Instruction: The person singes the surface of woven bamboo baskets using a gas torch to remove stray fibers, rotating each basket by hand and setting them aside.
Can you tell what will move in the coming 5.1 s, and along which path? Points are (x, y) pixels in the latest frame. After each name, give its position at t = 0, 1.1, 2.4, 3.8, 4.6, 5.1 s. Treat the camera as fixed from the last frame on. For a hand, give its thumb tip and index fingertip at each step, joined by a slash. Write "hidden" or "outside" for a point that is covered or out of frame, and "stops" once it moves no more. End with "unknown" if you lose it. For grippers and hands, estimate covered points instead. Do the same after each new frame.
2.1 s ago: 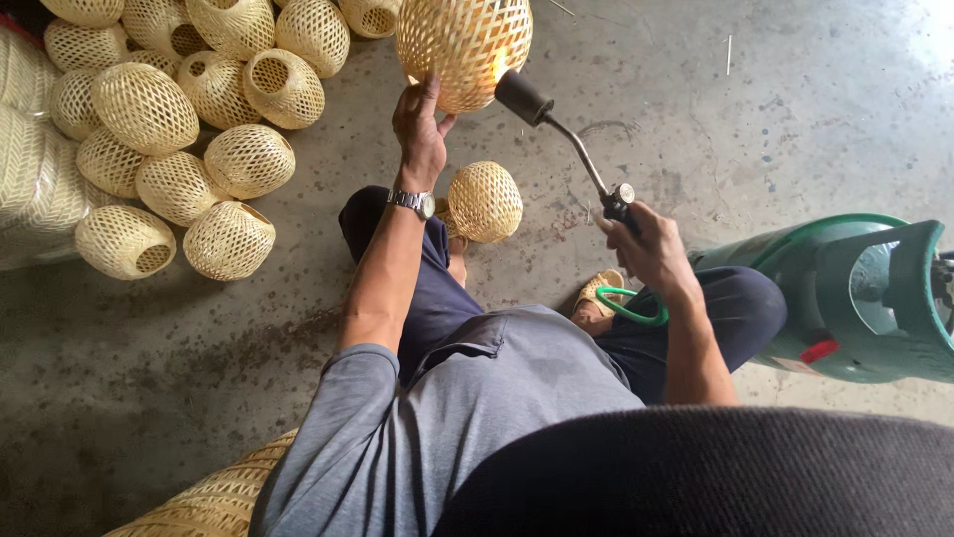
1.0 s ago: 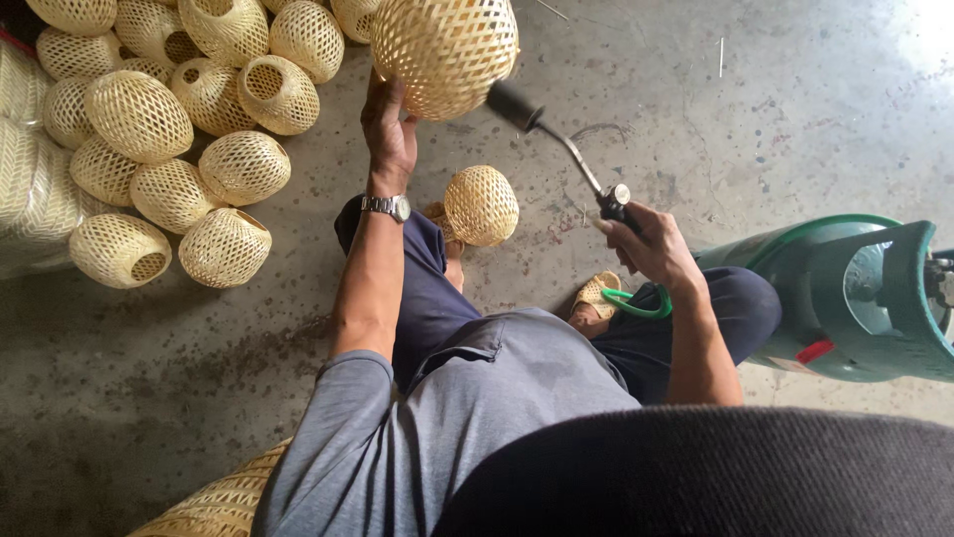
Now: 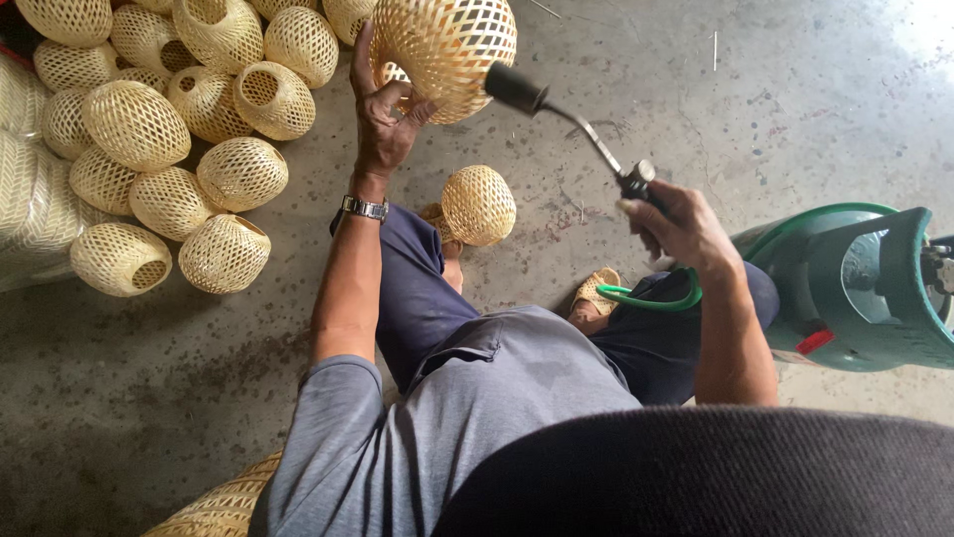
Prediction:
gas torch with green hose: (608, 158) (695, 146) (658, 143) (635, 140) (635, 122) (646, 133)
woven bamboo basket: (443, 54) (467, 144) (445, 72) (434, 54) (435, 75) (436, 98)
left hand: (439, 102)/(425, 102) (398, 117)/(409, 110) (419, 113)/(454, 102) (364, 87)/(389, 102) (357, 83)/(365, 61) (360, 91)/(368, 73)
right hand: (625, 203)/(635, 221) (747, 180)/(751, 196) (683, 186)/(688, 203) (652, 189)/(662, 205) (655, 168)/(664, 190) (667, 172)/(679, 195)

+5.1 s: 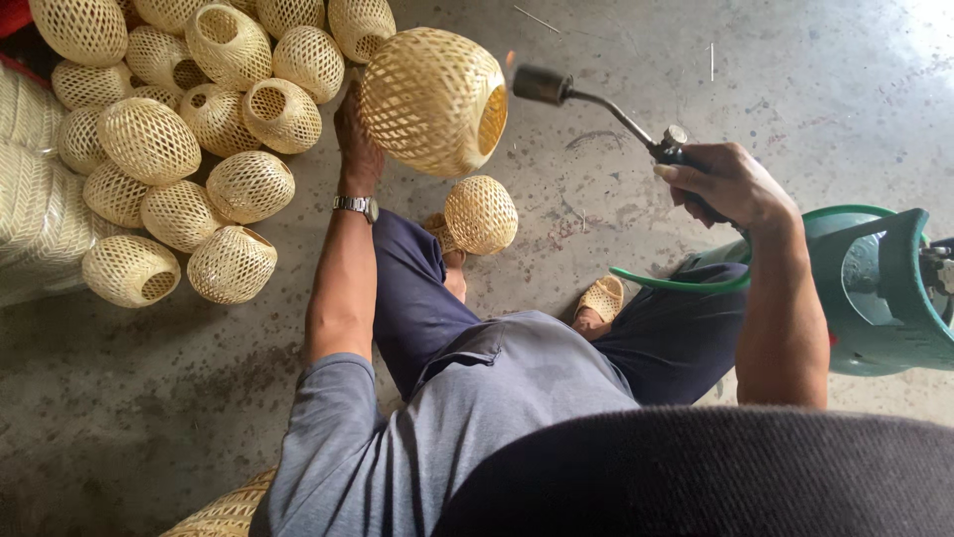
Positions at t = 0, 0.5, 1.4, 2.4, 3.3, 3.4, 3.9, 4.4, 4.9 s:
gas torch with green hose: (638, 131) (650, 136) (644, 152) (624, 140) (626, 153) (632, 136) (638, 137) (627, 148) (712, 139)
woven bamboo basket: (432, 101) (439, 111) (446, 69) (455, 91) (450, 100) (452, 99) (457, 106) (469, 109) (552, 44)
left hand: (357, 96)/(365, 78) (359, 75)/(383, 70) (379, 90)/(407, 78) (390, 80)/(402, 89) (377, 75)/(402, 77) (377, 75)/(403, 79) (386, 80)/(409, 83) (417, 117)/(449, 126) (491, 109)/(490, 105)
right hand: (661, 170)/(673, 193) (683, 173)/(694, 196) (679, 186)/(687, 209) (648, 177)/(665, 199) (657, 185)/(672, 207) (660, 181)/(672, 203) (664, 175)/(674, 197) (651, 187)/(666, 210) (699, 179)/(696, 195)

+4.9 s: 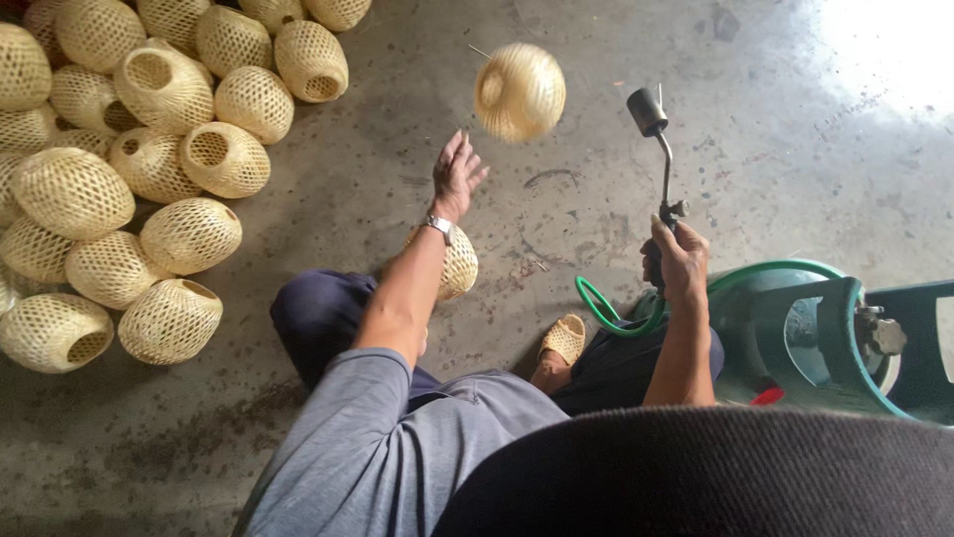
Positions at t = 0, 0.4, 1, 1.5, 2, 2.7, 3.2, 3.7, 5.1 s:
gas torch with green hose: (666, 182) (661, 172) (651, 173) (646, 168) (582, 159) (604, 187) (626, 199) (548, 192) (492, 206)
woven bamboo basket: (519, 92) (609, 21) stops
woven bamboo basket: (453, 263) (447, 257) (551, 68) outside hidden hidden hidden hidden hidden
woven bamboo basket: (170, 321) (170, 321) (170, 321) (170, 321) (170, 321) (61, 328) (62, 312) (139, 347) (351, 119)
left hand: (461, 145)/(460, 139) (454, 257)/(417, 258) (479, 137)/(464, 103) (271, 288)/(244, 287) (208, 336)/(157, 354) (244, 299)/(227, 293) (229, 335)/(220, 329) (264, 338)/(256, 326) (324, 115)/(330, 124)
right hand: (656, 218)/(653, 233) (651, 217)/(647, 230) (640, 219)/(635, 229) (638, 220)/(634, 231) (584, 208)/(587, 232) (600, 235)/(601, 244) (617, 244)/(619, 255) (555, 238)/(560, 248) (499, 258)/(508, 268)

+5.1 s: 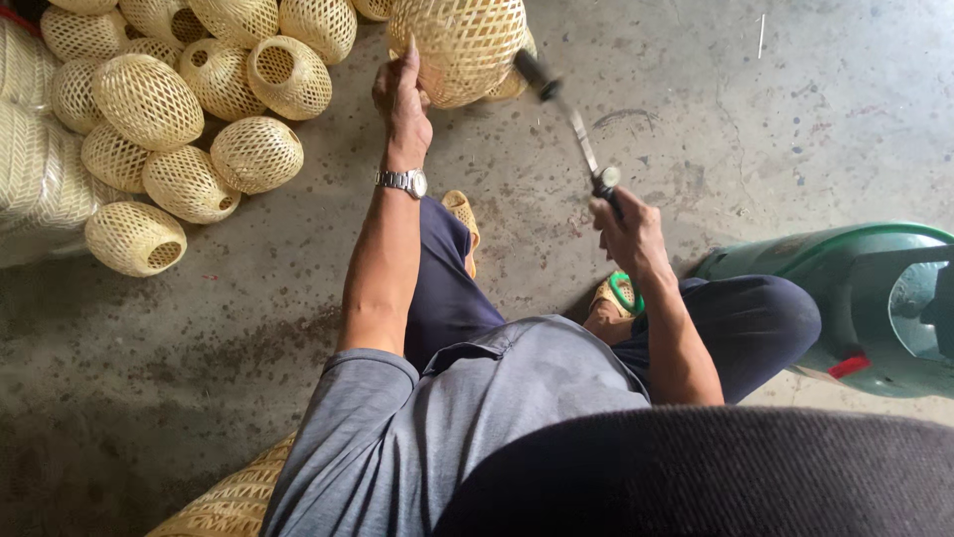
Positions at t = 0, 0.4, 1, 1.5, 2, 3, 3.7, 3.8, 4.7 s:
gas torch with green hose: (586, 149) (567, 147) (563, 153) (607, 148) (596, 169) (643, 162) (660, 139) (662, 137) (641, 126)
woven bamboo basket: (458, 42) (434, 24) (441, 37) (448, 36) (440, 47) (439, 83) (457, 121) (460, 125) (466, 104)
left hand: (410, 49)/(413, 59) (413, 51)/(413, 57) (380, 57)/(387, 54) (376, 54)/(386, 49) (354, 55)/(362, 34) (356, 48)/(379, 33) (402, 63)/(410, 61) (407, 66)/(415, 60) (422, 54)/(424, 45)
right hand: (589, 206)/(596, 218) (578, 195)/(585, 213) (586, 197)/(592, 216) (604, 204)/(606, 223) (620, 216)/(624, 238) (677, 204)/(680, 230) (701, 172)/(712, 200) (705, 166)/(718, 195) (677, 157)/(697, 185)

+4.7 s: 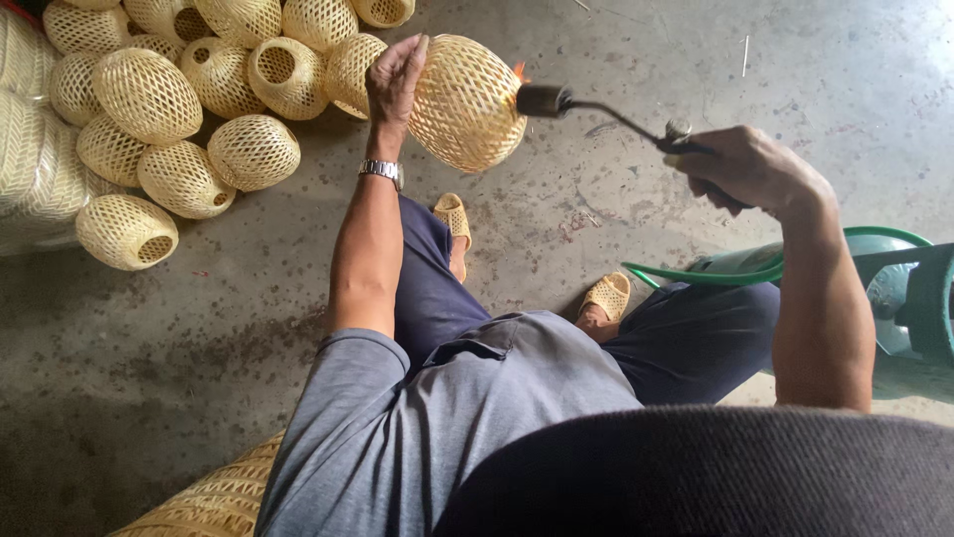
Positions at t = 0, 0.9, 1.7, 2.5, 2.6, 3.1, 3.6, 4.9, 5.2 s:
gas torch with green hose: (638, 130) (599, 158) (632, 140) (657, 127) (664, 123) (648, 133) (635, 123) (646, 122) (695, 105)
woven bamboo basket: (464, 103) (451, 62) (440, 70) (442, 100) (438, 101) (428, 71) (441, 45) (556, 170) (594, 139)
left hand: (420, 51)/(423, 42) (372, 52)/(391, 44) (370, 58)/(395, 55) (371, 61)/(390, 52) (372, 61)/(389, 51) (368, 62)/(381, 49) (357, 45)/(381, 36) (516, 154)/(542, 152) (487, 148)/(501, 135)
right hand: (673, 162)/(692, 190) (634, 191)/(647, 207) (665, 183)/(672, 207) (699, 174)/(690, 187) (699, 171)/(692, 183) (682, 179)/(673, 193) (663, 175)/(660, 200) (631, 166)/(620, 164) (659, 158)/(661, 161)

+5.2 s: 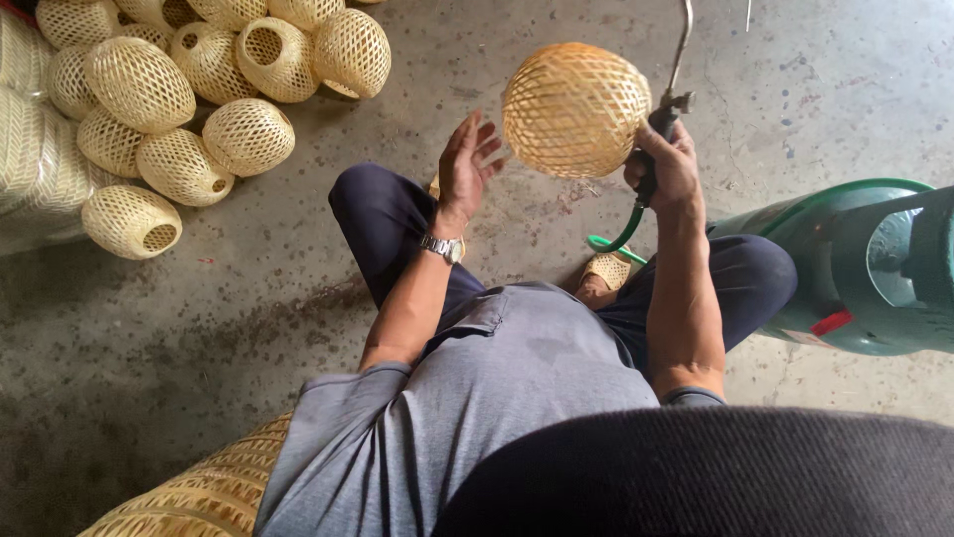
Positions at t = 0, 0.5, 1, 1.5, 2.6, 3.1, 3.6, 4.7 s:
gas torch with green hose: (677, 67) (665, 69) (663, 76) (607, 126) (598, 115) (580, 123) (596, 115) (694, 99)
woven bamboo basket: (575, 110) (571, 115) (529, 74) (441, 17) (425, 25) (416, 24) (412, 30) (441, 63)
left hand: (467, 128)/(483, 114) (492, 119)/(494, 121) (463, 97)/(476, 98) (414, 64)/(399, 45) (385, 56)/(394, 57) (419, 65)/(412, 74) (419, 69)/(400, 77) (406, 72)/(432, 71)
right hand: (643, 126)/(646, 128) (636, 134)/(645, 129) (640, 133)/(642, 138) (609, 178)/(616, 200) (604, 167)/(611, 192) (603, 163)/(614, 191) (620, 157)/(631, 182) (734, 140)/(715, 150)

